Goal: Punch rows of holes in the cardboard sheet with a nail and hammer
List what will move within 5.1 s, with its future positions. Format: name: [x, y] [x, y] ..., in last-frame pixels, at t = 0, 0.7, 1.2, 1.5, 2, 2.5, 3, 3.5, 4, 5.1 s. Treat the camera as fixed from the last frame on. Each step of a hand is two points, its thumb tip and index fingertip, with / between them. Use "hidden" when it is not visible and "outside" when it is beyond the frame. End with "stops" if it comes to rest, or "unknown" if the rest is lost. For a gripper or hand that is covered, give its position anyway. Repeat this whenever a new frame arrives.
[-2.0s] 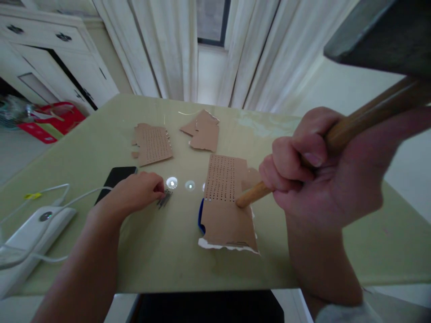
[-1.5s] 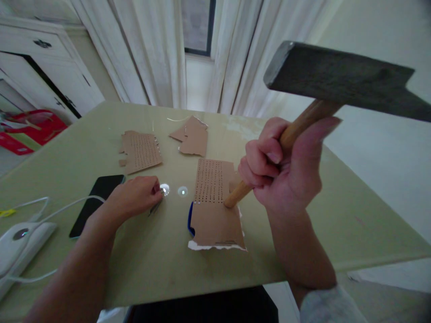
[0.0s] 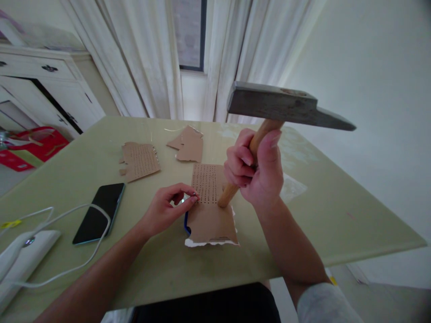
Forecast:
hammer with wooden handle: [265, 131] [266, 134] [270, 130] [249, 150] [217, 182] [215, 187] [217, 184] [217, 183] [216, 190] [222, 179]
right hand: [276, 126]/[248, 164] [278, 130]/[245, 166] [279, 123]/[252, 164] [239, 155]/[246, 174] [206, 187]/[209, 196] [208, 190]/[216, 200] [207, 186]/[209, 197] [206, 190]/[208, 199] [206, 193]/[215, 205] [211, 184]/[216, 192]

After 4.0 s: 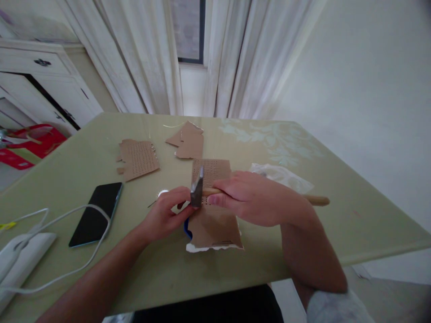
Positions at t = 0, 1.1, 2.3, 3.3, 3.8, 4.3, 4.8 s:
hammer with wooden handle: [217, 191] [223, 180] [216, 193] [212, 190] [213, 195] [217, 182] [219, 179]
left hand: [195, 203]/[199, 204] [196, 202]/[200, 202] [196, 205]/[200, 208] [200, 214]/[199, 193] [199, 212]/[204, 189] [199, 220]/[202, 184] [198, 211]/[208, 197]
right hand: [206, 195]/[216, 207] [211, 185]/[217, 193] [207, 195]/[219, 206] [204, 195]/[211, 204] [205, 198]/[204, 201] [208, 186]/[216, 192] [210, 183]/[212, 188]

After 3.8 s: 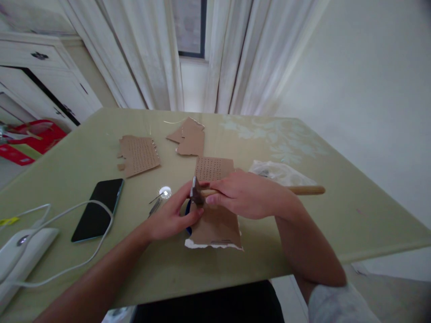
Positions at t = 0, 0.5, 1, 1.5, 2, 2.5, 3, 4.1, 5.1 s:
hammer with wooden handle: [215, 192] [220, 179] [222, 176] [246, 186] [270, 197] [248, 197] [240, 200] [234, 202] [234, 203]
large perforated cardboard sheet: [214, 202] [211, 199] [212, 199] [217, 200] [216, 199] [216, 203] [211, 201] [204, 202] [204, 202]
blue plastic container: [189, 224] [187, 222] [186, 219] [202, 238] [209, 244] [209, 251] [197, 249] stops
left hand: [202, 209]/[206, 186] [202, 217]/[204, 181] [200, 208]/[210, 194] [207, 220]/[211, 185] [206, 213]/[205, 177] [201, 201]/[198, 170] [160, 191]/[159, 193] [195, 191]/[194, 190] [194, 190]/[196, 192]
right hand: [208, 196]/[206, 199] [211, 183]/[219, 189] [213, 180]/[215, 185] unknown

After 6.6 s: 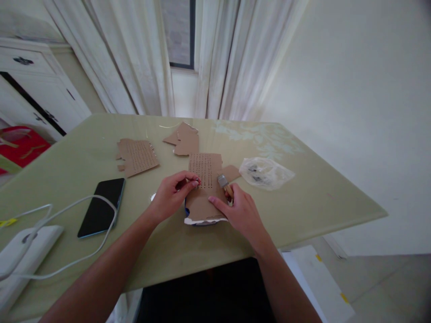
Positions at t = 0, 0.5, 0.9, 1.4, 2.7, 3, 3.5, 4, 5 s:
hammer with wooden handle: [229, 190] [230, 190] [230, 191] [230, 191] [234, 172] [229, 163] [224, 171] [231, 162] [226, 177]
right hand: [211, 197]/[228, 200] [211, 197]/[228, 199] [211, 197]/[229, 200] [212, 197]/[229, 200] [221, 175]/[223, 173] [219, 167]/[218, 168] [216, 170]/[217, 168] [219, 165]/[221, 165] [215, 175]/[217, 173]

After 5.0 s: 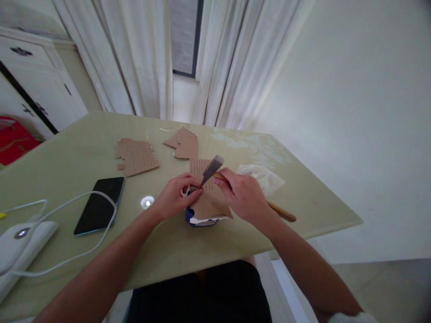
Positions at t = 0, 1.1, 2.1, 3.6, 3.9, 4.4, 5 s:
hammer with wooden handle: [226, 179] [225, 184] [261, 159] [231, 168] stops
left hand: [201, 190]/[201, 191] [206, 199]/[205, 187] [203, 201]/[186, 161] [207, 197]/[208, 192] [207, 198]/[208, 193] stops
right hand: [217, 177]/[218, 176] [217, 184]/[216, 182] [259, 154]/[255, 160] [220, 176]/[223, 181] stops

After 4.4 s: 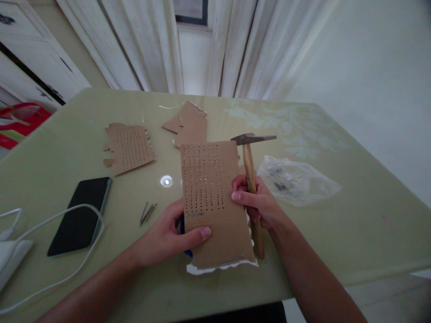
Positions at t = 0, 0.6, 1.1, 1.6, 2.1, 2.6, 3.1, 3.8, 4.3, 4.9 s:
left hand: [209, 229]/[214, 210] [209, 230]/[213, 210] [209, 231]/[214, 211] [209, 231]/[214, 209] [209, 231]/[214, 210] [208, 231]/[213, 209] [207, 231]/[213, 208] [203, 220]/[212, 207] [199, 215]/[210, 209] [200, 215]/[210, 209]

